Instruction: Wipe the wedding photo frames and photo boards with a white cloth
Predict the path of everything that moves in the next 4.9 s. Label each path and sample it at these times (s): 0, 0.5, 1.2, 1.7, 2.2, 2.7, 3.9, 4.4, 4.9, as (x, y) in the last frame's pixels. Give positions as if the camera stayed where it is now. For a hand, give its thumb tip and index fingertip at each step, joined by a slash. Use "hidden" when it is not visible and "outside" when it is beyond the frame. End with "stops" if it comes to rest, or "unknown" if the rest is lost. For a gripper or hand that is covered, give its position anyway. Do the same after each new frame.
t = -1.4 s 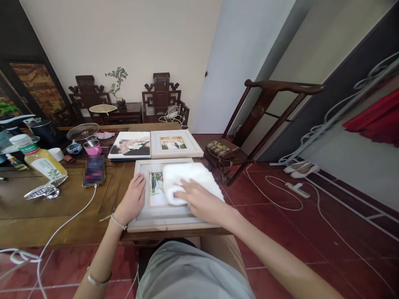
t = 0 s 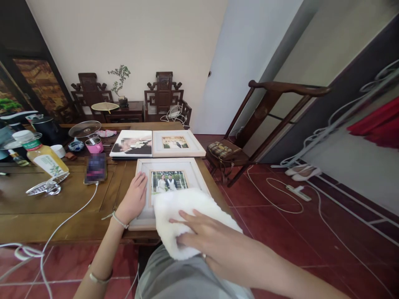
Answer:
folded fluffy white cloth: (190, 218) (179, 161) (180, 206) (176, 148) (176, 190) (181, 181) (196, 199) (199, 139) (167, 160)
right hand: (210, 248)/(178, 248) (183, 176)/(165, 170) (197, 231)/(167, 230) (181, 164)/(161, 160) (186, 210)/(161, 209) (188, 205)/(163, 193) (196, 223)/(181, 224) (213, 159)/(197, 149) (168, 171)/(159, 175)

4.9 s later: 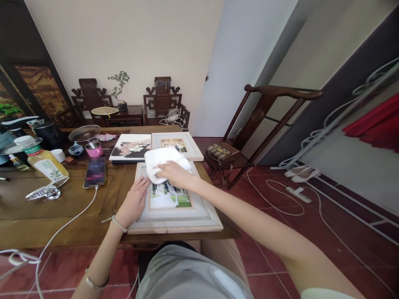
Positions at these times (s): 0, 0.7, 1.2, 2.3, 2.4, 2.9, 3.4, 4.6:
folded fluffy white cloth: (166, 164) (210, 184) (209, 200) (197, 206) (193, 191) (184, 169) (189, 212) (187, 211)
right hand: (167, 174)/(158, 178) (218, 200)/(202, 205) (221, 226)/(193, 218) (205, 232)/(179, 227) (198, 216)/(174, 206) (186, 187)/(169, 181) (205, 242)/(176, 238) (204, 242)/(172, 235)

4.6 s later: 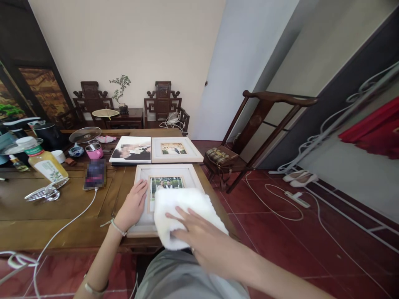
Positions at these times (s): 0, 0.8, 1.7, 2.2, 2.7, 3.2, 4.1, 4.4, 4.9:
folded fluffy white cloth: (186, 214) (184, 202) (174, 171) (180, 229) (173, 159) (174, 203) (161, 178) (166, 201) (205, 203)
left hand: (146, 194)/(152, 184) (146, 194)/(151, 185) (145, 194)/(151, 184) (146, 194)/(152, 184) (145, 194)/(152, 184) (145, 195)/(151, 184) (143, 190)/(142, 174) (143, 191)/(143, 176) (148, 195)/(150, 183)
right hand: (202, 245)/(170, 238) (195, 225)/(170, 222) (179, 188)/(160, 184) (194, 259)/(166, 262) (179, 176)/(160, 170) (184, 226)/(159, 225) (156, 197)/(145, 192) (158, 226)/(151, 225) (205, 225)/(192, 230)

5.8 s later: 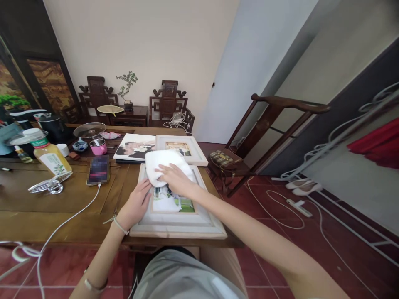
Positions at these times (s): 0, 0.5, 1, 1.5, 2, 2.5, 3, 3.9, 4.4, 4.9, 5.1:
folded fluffy white cloth: (168, 167) (204, 171) (222, 218) (202, 174) (206, 187) (203, 198) (192, 173) (194, 171) (194, 199) (188, 186) (186, 168)
right hand: (171, 181)/(156, 182) (209, 184)/(192, 185) (239, 247)/(210, 249) (201, 190)/(185, 178) (201, 207)/(188, 202) (207, 225)/(183, 211) (193, 191)/(177, 185) (194, 188)/(179, 176) (205, 221)/(180, 220) (193, 210)/(171, 199) (187, 186)/(171, 178)

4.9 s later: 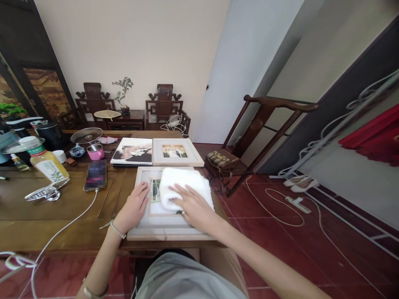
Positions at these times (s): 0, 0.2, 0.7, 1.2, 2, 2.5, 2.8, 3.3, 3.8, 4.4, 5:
folded fluffy white cloth: (185, 188) (182, 170) (187, 208) (182, 170) (180, 218) (165, 166) (163, 186) (200, 207) (186, 138) (185, 170) (213, 219)
left hand: (148, 197)/(153, 188) (149, 197)/(153, 188) (148, 197)/(152, 188) (148, 197)/(153, 188) (147, 197)/(152, 188) (145, 193)/(145, 178) (146, 194)/(143, 177) (149, 196)/(149, 184) (151, 201)/(154, 189) stops
right hand: (189, 211)/(168, 201) (184, 188)/(168, 180) (195, 229)/(173, 232) (185, 188)/(168, 180) (192, 243)/(164, 243) (169, 180)/(152, 176) (157, 210)/(147, 204) (202, 231)/(186, 232) (188, 158)/(175, 150) (188, 180)/(177, 182) (232, 242)/(203, 243)

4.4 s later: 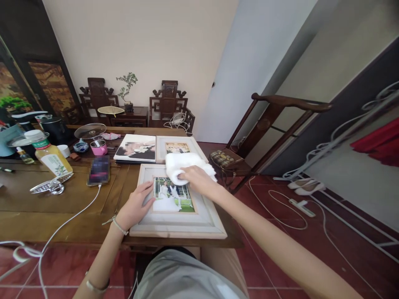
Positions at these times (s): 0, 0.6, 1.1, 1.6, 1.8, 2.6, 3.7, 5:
folded fluffy white cloth: (188, 168) (217, 218) (194, 164) (207, 209) (206, 209) (204, 201) (200, 201) (190, 209)
left hand: (154, 198)/(157, 186) (154, 197)/(157, 185) (154, 197)/(157, 186) (153, 195)/(156, 186) stops
right hand: (191, 178)/(180, 180) (237, 242)/(206, 242) (199, 177)/(185, 172) (219, 234)/(195, 230) (219, 238)/(191, 226) (211, 225)/(189, 217) (208, 228)/(185, 220) (197, 236)/(173, 228)

